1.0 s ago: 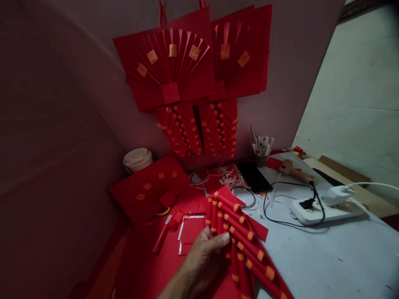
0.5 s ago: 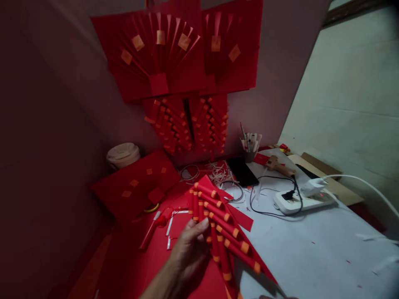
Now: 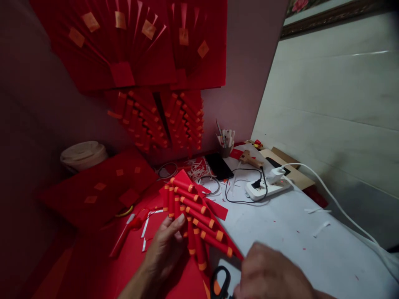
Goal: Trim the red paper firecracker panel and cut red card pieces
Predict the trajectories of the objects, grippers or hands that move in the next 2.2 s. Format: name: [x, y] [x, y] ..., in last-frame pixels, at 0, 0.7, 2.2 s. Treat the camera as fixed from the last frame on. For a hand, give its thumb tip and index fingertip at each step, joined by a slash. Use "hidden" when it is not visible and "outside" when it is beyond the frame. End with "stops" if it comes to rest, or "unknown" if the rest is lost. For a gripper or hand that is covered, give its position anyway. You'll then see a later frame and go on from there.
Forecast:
red paper firecracker panel: [193, 218] [210, 228] [185, 216]
black-handled scissors: [224, 289] outside outside
left hand: [189, 218]/[184, 214] [214, 235]/[208, 221] [192, 220]/[189, 215]
right hand: [246, 278]/[237, 276] [241, 231]/[241, 246] [220, 253]/[232, 261]

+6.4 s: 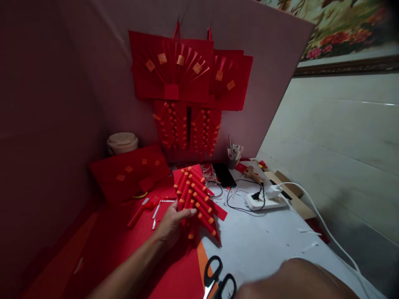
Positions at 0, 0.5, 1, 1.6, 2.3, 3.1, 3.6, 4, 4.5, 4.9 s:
red paper firecracker panel: [193, 202] [186, 187] [186, 186] [182, 193] [182, 194] [179, 192] [181, 191] stops
left hand: [198, 210]/[195, 200] [191, 196]/[189, 190] [185, 188]/[187, 180] [186, 188]/[186, 187] [187, 188]/[185, 189] [185, 191]/[184, 191] [186, 193]/[186, 191] [184, 191]/[183, 190] [186, 193]/[185, 192] [188, 194]/[187, 192]

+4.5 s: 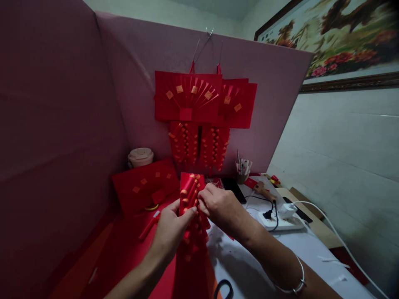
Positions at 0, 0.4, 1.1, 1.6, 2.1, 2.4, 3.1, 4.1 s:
right hand: [201, 199]/[202, 203] [204, 201]/[203, 205] [202, 200]/[203, 203] [205, 200]/[204, 202] [203, 199]/[204, 203] [203, 200]/[203, 204] [215, 193]/[211, 196] [203, 200]/[204, 205]

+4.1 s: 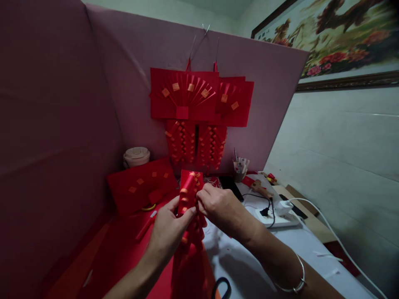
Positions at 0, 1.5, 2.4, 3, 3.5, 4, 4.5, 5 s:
left hand: [197, 207]/[195, 203] [195, 205]/[194, 196] [198, 208]/[196, 200] [195, 205]/[193, 196] stops
right hand: [200, 199]/[201, 204] [207, 195]/[206, 197] [202, 198]/[202, 202] [209, 194]/[206, 198] [206, 195]/[205, 198] [201, 199]/[202, 202] [207, 195]/[205, 198] [201, 198]/[202, 200]

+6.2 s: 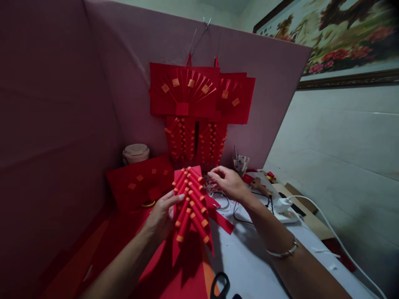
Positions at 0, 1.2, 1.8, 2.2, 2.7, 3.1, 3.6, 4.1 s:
red paper firecracker panel: [190, 205] [188, 195] stops
left hand: [187, 198]/[187, 189] [189, 203]/[189, 195] [190, 204]/[190, 196] [190, 204]/[190, 196] [190, 205]/[191, 196] [191, 206]/[191, 197] stops
right hand: [208, 174]/[209, 179] [195, 201]/[192, 198] [195, 202]/[192, 199] [196, 202]/[192, 198] [196, 200]/[193, 196] [196, 200]/[193, 196] [196, 201]/[192, 197] [193, 206]/[190, 197]

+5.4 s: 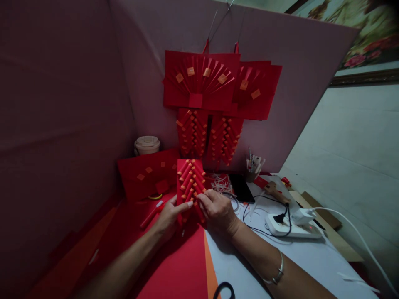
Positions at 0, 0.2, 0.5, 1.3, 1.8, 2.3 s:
right hand: [200, 201]/[196, 199] [204, 198]/[199, 200] [209, 197]/[204, 197] [226, 178]/[221, 182] [208, 191]/[207, 192] [215, 182]/[213, 188]

